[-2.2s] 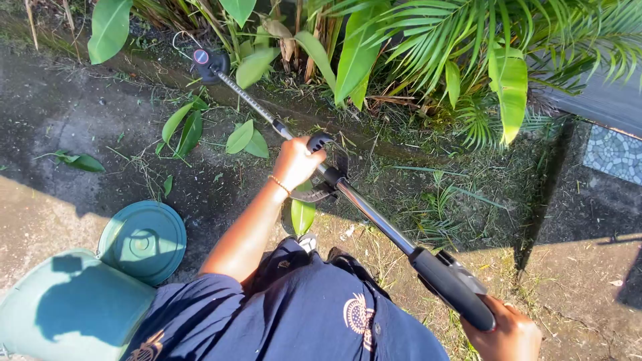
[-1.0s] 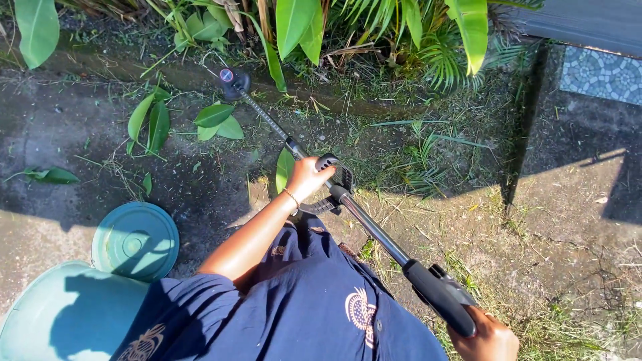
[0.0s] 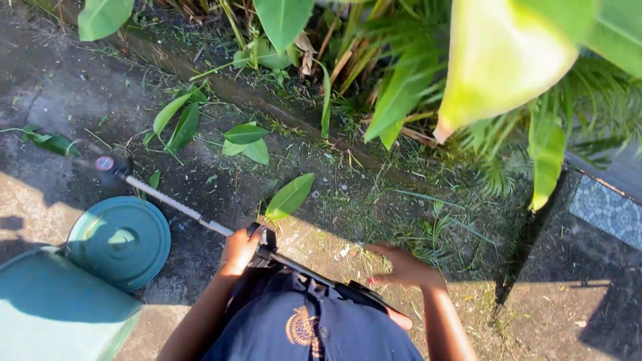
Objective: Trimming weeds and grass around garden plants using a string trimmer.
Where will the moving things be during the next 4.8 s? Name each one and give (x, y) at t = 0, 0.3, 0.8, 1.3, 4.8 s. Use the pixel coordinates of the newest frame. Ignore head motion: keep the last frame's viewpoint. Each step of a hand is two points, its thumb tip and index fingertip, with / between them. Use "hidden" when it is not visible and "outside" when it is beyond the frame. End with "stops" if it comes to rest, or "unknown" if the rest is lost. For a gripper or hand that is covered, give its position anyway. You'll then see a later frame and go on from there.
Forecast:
cordless string trimmer: (267, 253) (220, 231) (217, 228) (215, 226) (266, 225)
dry brown leaf: (305, 52) (305, 52) (305, 52) (321, 103) (270, 113)
long green leaf: (326, 105) (326, 105) (326, 105) (284, 128) (330, 201)
left hand: (263, 228)/(253, 236) (202, 214)/(198, 226) unknown
right hand: (368, 285)/(363, 244) (292, 146)/(294, 121) (286, 50)/(300, 14) (265, 99)/(272, 100) unknown

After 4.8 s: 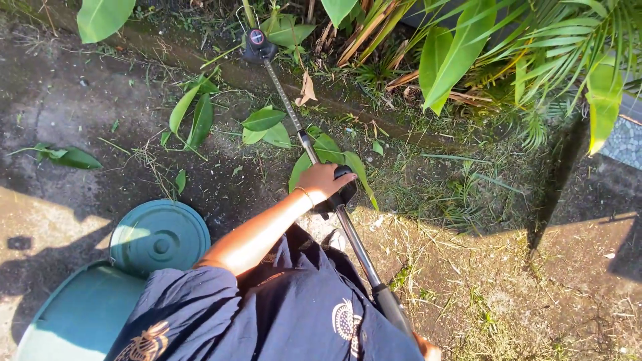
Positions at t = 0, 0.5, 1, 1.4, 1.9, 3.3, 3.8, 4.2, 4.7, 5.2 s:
cordless string trimmer: (335, 202) (332, 184) (333, 180) (345, 171) (365, 142) (381, 228) (475, 294) (573, 357) (584, 309) outside
left hand: (355, 178)/(334, 181) (350, 155)/(329, 161) (353, 147)/(329, 153) (364, 140)/(341, 149) (378, 105)/(351, 114) (413, 199)/(393, 199) (485, 277)/(473, 267) (547, 354)/(543, 342) (585, 320)/(572, 318) outside

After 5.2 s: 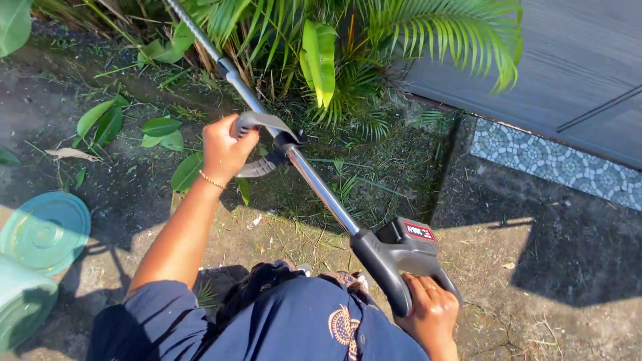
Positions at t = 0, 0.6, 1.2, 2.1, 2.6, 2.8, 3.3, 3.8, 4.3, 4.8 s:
cordless string trimmer: (287, 146) (331, 97) (330, 37) (308, 21) (330, 48) (363, 91) (397, 113) (383, 168) (375, 177) (427, 122)
left hand: (254, 131)/(249, 129) (293, 65)/(286, 60) outside/(274, 5) outside (301, 11)/(291, 10) (353, 38)/(339, 38) (380, 74)/(364, 73) (373, 136)/(360, 136) (352, 147)/(341, 151) (425, 85)/(410, 83)
right hand: (403, 295)/(406, 275) (455, 224)/(461, 204) (476, 177)/(483, 155) (451, 152)/(454, 133) (478, 206)/(483, 180) (519, 230)/(523, 210) (525, 241)/(526, 225) (500, 275)/(499, 265) (500, 270)/(500, 253) (525, 272)/(530, 256)

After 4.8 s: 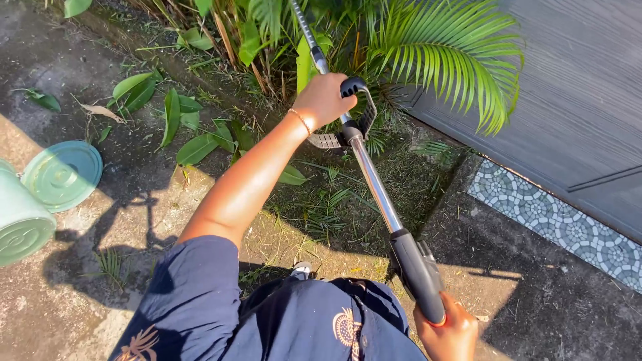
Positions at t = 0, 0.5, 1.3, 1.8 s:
cordless string trimmer: (352, 133) (315, 191) (366, 194) (366, 193)
left hand: (353, 99)/(343, 94) (318, 163)/(309, 158) (365, 163)/(359, 159) (362, 163)/(353, 159)
right hand: (423, 304)/(434, 290) (418, 341)/(425, 322) outside/(468, 353) outside

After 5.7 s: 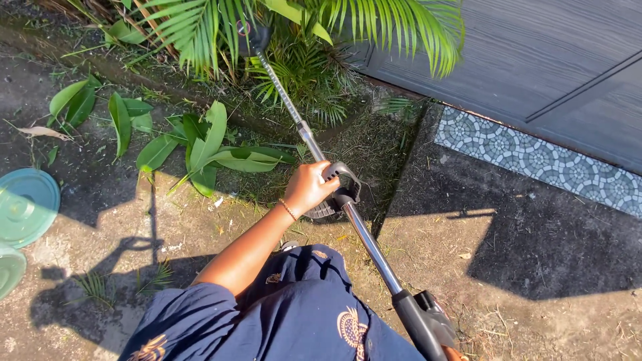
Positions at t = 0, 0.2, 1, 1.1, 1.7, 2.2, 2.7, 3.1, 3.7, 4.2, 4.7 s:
cordless string trimmer: (343, 199) (337, 195) (330, 171) (332, 170) (328, 210) (370, 197) (359, 197) (363, 205) (319, 192) (304, 194) (280, 210)
left hand: (338, 178)/(331, 174) (334, 174)/(326, 170) (326, 143)/(322, 135) (329, 144)/(324, 138) (327, 183)/(319, 183) (359, 175)/(355, 171) (353, 175)/(350, 171) (368, 178)/(364, 176) (336, 171)/(334, 168) (325, 179)/(325, 175) (303, 198)/(302, 193)

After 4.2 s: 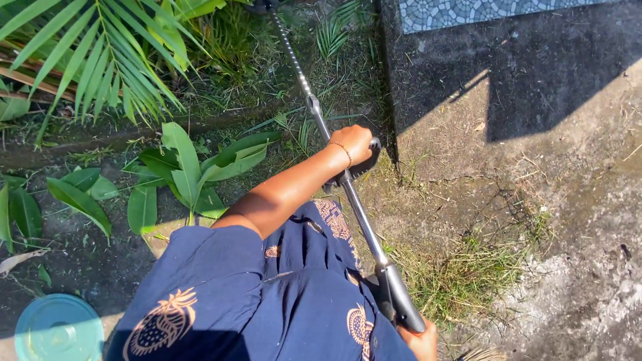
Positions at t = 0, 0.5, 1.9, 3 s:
cordless string trimmer: (343, 174) (332, 204) (172, 258) outside
left hand: (364, 151)/(359, 146) (346, 180)/(340, 174) (143, 255)/(143, 255) outside
right hand: (397, 325)/(401, 313) (387, 335)/(390, 330) (313, 299)/(312, 278) (40, 222)/(30, 207)

